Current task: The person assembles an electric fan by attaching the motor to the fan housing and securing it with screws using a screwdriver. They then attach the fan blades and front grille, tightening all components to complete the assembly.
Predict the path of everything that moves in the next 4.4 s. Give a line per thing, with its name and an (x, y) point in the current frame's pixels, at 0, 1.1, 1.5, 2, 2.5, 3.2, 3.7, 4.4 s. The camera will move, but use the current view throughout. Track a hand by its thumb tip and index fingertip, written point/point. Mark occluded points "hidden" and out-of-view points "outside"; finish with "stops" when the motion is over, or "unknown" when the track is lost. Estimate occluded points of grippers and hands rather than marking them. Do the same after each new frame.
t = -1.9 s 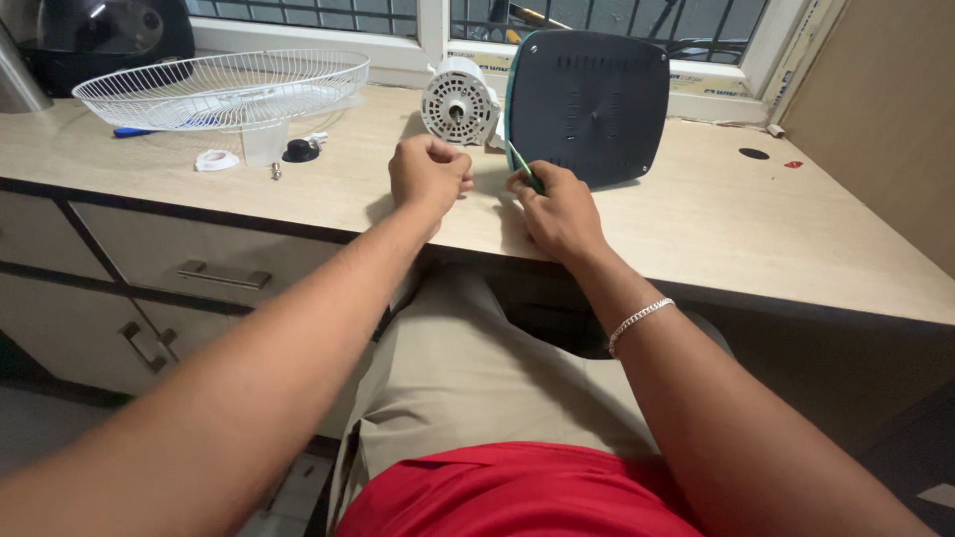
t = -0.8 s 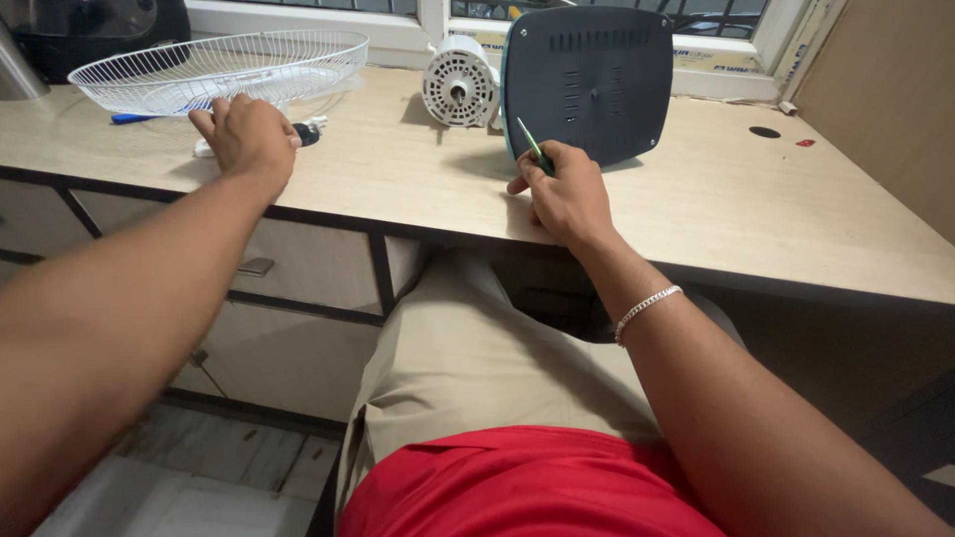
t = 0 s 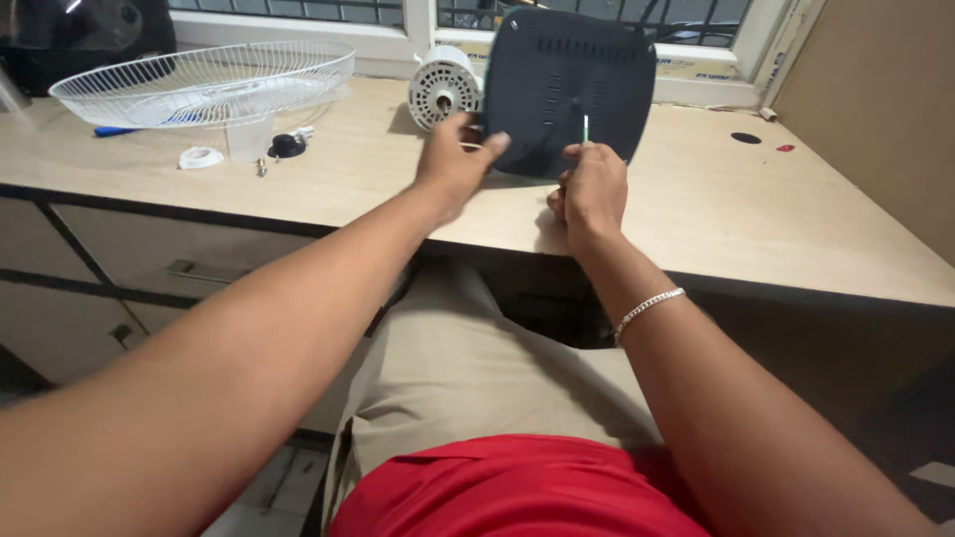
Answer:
fan body with black and teal base and white motor: (570, 95) (519, 77) (533, 79) (549, 86) (538, 82) stops
green-handled screwdriver: (585, 143) (565, 152) (548, 154) (582, 149) (558, 148) (530, 174) stops
left hand: (509, 136)/(490, 122) (499, 140)/(438, 76) (496, 132)/(471, 90) (508, 134)/(483, 105) (507, 137)/(490, 122) (495, 146)/(484, 126) stops
right hand: (591, 143)/(568, 151) (556, 156)/(546, 168) (540, 159)/(536, 169) (569, 150)/(567, 157) (547, 149)/(543, 157) (526, 167)/(527, 179) (517, 174)/(518, 190) (522, 177)/(522, 182)

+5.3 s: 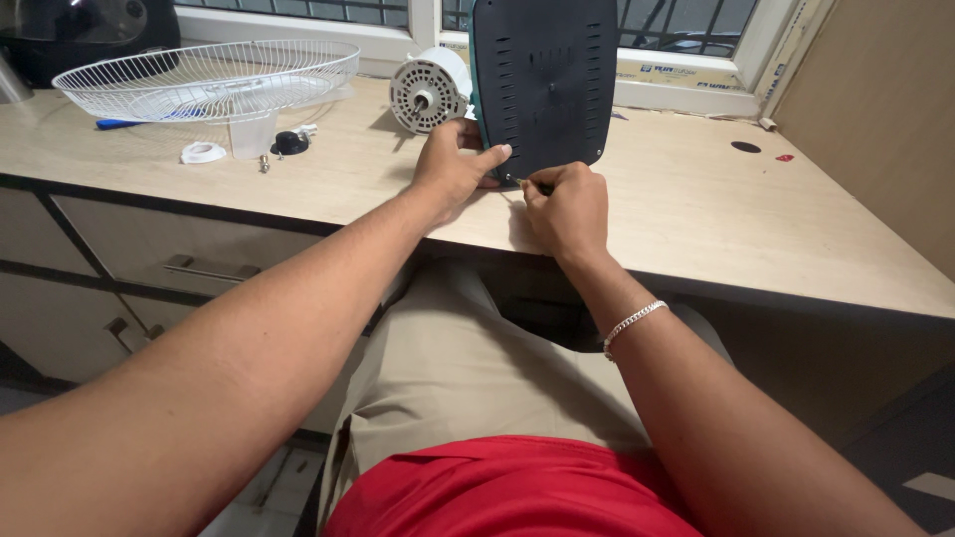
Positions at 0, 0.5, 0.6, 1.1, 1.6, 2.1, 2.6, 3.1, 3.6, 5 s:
right hand: (525, 180)/(529, 176) (526, 191)/(524, 185) (525, 189)/(524, 184) (526, 173)/(539, 183) (525, 179)/(537, 179) (524, 186)/(531, 175) (519, 182)/(531, 175) (536, 173)/(544, 180) (535, 191)/(530, 177) (537, 160)/(548, 179)

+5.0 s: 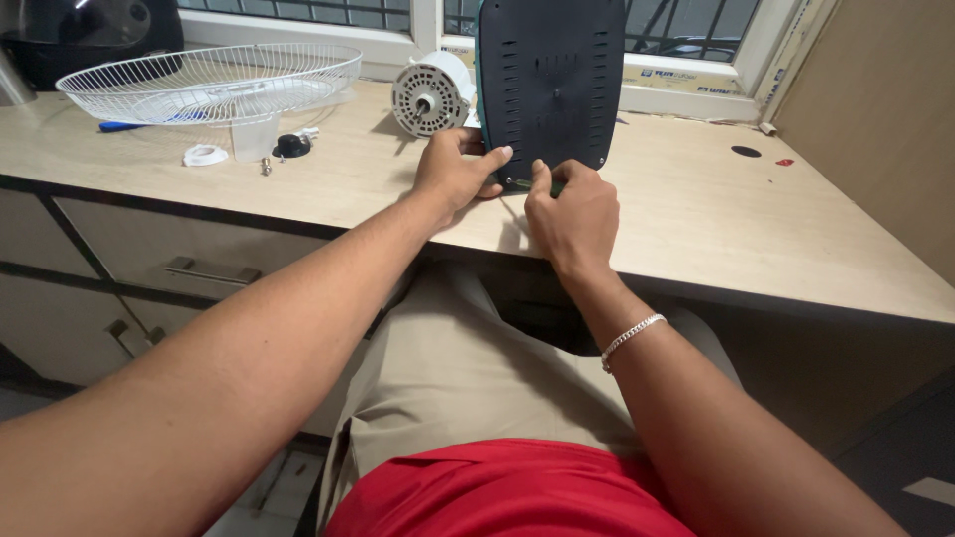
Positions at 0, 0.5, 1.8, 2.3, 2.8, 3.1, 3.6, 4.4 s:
right hand: (539, 164)/(550, 183) (533, 174)/(548, 188) (533, 167)/(549, 187) (531, 181)/(541, 185) (535, 173)/(548, 186) (530, 183)/(539, 186) (520, 182)/(540, 181) (527, 195)/(533, 183)

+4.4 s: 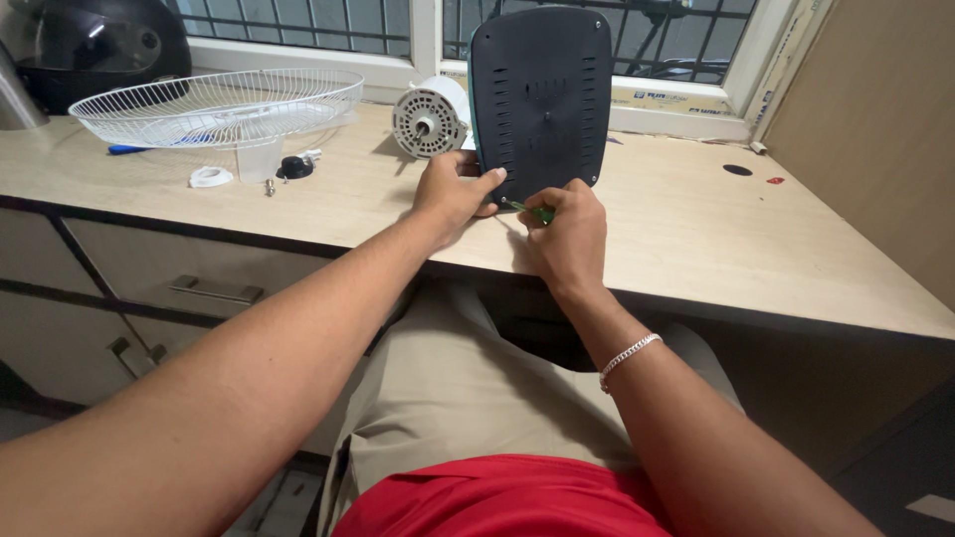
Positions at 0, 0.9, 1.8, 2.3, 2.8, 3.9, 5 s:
right hand: (524, 216)/(531, 204) (524, 196)/(542, 214) (531, 214)/(527, 200) (524, 205)/(536, 198) (524, 203)/(532, 200) (533, 200)/(537, 205) (535, 204)/(540, 207)

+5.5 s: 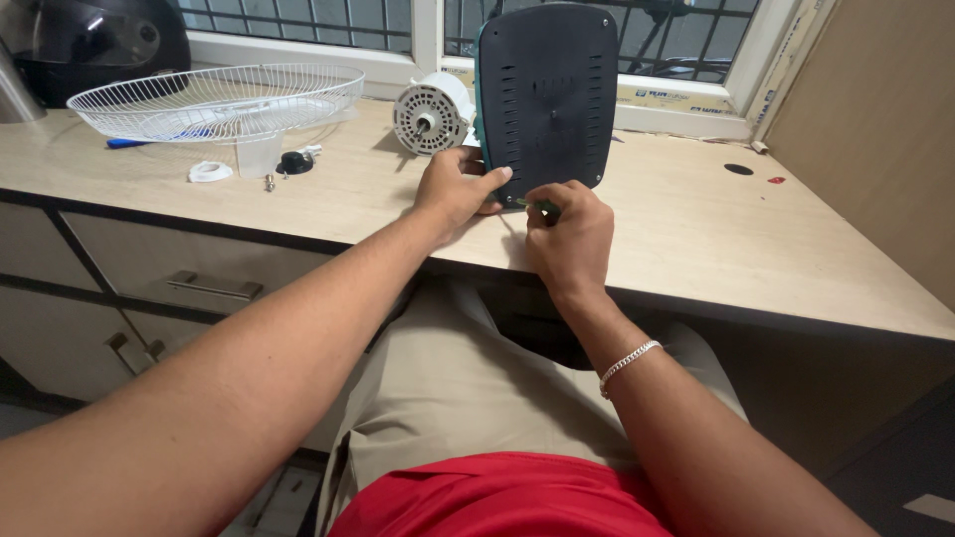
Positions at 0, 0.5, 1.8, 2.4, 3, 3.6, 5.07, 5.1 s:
green-handled screwdriver: (543, 207) (546, 208) (546, 211) (540, 215) (544, 211) (543, 212) (570, 194) (570, 195)
right hand: (531, 208)/(529, 196) (531, 189)/(549, 210) (533, 194)/(549, 213) (533, 225)/(529, 215) (537, 197)/(542, 205) (533, 202)/(542, 207) (564, 162)/(557, 194) (564, 162)/(558, 194)

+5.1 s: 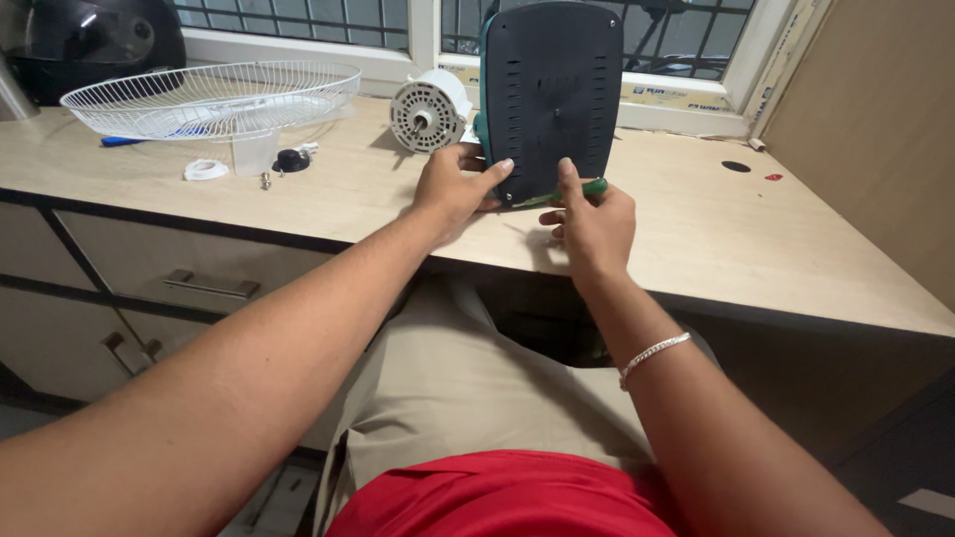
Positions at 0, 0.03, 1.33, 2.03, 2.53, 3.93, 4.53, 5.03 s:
small silver screw: (509, 197) (509, 197) (509, 197) (525, 194) (526, 193) (529, 197) (528, 196) (463, 147)
left hand: (509, 163)/(498, 158) (509, 162)/(498, 158) (503, 198)/(475, 121) (524, 202)/(531, 187) (522, 201)/(526, 187) (525, 209)/(526, 192) (529, 204)/(520, 191) (464, 153)/(467, 155)
right hand: (561, 160)/(555, 192) (562, 160)/(556, 192) (593, 161)/(576, 190) (588, 165)/(572, 192) (567, 166)/(558, 188) (577, 180)/(573, 193) (589, 170)/(575, 197) (593, 174)/(577, 199)

